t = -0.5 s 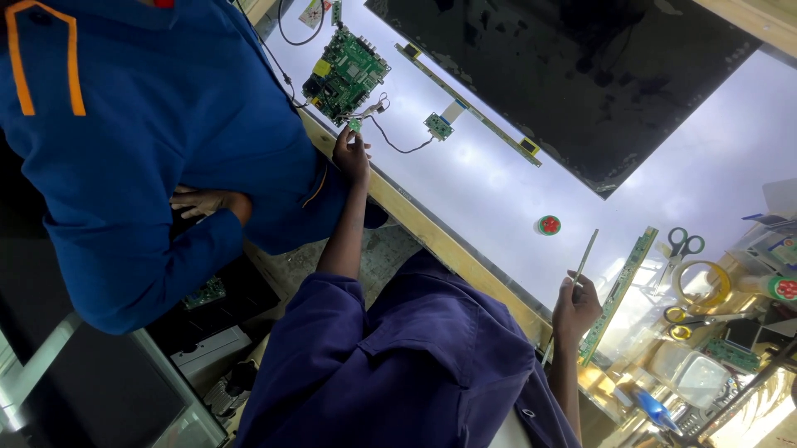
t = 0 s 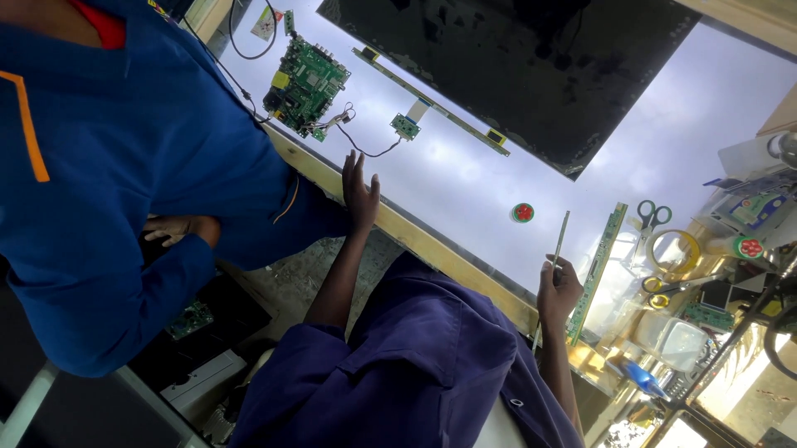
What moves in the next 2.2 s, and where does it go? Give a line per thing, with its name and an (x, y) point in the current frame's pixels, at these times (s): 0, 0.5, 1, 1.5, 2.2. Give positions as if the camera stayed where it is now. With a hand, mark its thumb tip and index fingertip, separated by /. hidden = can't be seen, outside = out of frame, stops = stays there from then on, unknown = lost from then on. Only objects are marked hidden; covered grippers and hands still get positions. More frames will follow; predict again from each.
left hand: (373, 175)/(362, 154) (379, 175)/(367, 156) (378, 176)/(369, 158) (377, 177)/(368, 159) (407, 148)/(415, 126)

